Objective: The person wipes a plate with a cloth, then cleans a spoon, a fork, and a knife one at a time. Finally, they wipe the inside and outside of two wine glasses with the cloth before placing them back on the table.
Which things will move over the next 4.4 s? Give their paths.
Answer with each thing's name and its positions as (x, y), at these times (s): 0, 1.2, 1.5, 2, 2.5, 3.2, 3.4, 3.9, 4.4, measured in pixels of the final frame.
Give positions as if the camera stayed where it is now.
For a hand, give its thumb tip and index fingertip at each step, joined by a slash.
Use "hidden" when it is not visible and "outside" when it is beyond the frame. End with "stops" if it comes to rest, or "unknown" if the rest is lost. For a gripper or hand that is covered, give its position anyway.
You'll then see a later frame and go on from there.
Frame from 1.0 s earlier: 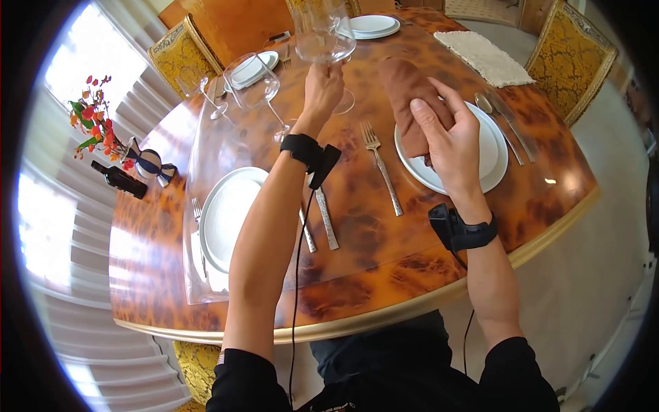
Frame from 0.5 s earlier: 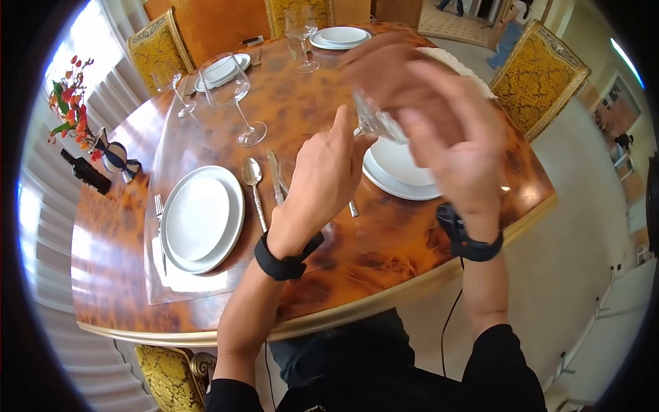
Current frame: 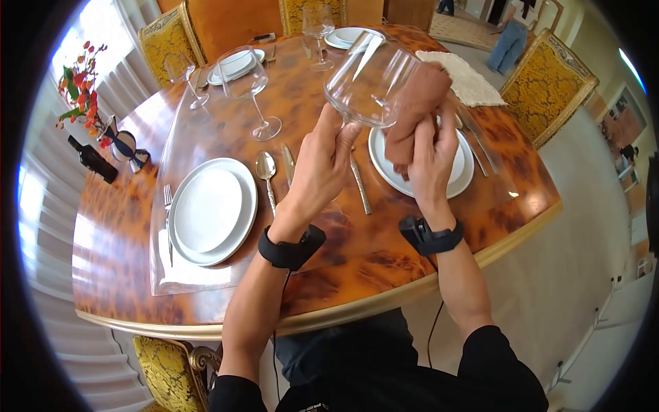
clear wine glass: (367, 88) (374, 112) (379, 132) (383, 132) (388, 128) (342, 79) (311, 24) (335, 3) (448, 50)
brown cloth: (417, 108) (453, 87) (422, 125) (434, 122) (425, 88) (413, 79) (433, 99) (481, 95) (513, 107)
left hand: (359, 122)/(351, 108) (342, 134)/(345, 114) (352, 146)/(363, 115) (346, 145)/(361, 113) (349, 143)/(359, 107) (342, 109)/(353, 112) (332, 58)/(346, 68) (366, 31)/(367, 51) (452, 63)/(450, 70)
right hand: (420, 115)/(418, 97) (461, 94)/(452, 67) (438, 123)/(421, 107) (451, 118)/(443, 107) (420, 83)/(408, 72) (433, 83)/(409, 66) (443, 102)/(432, 83) (486, 95)/(487, 80) (518, 111)/(526, 104)

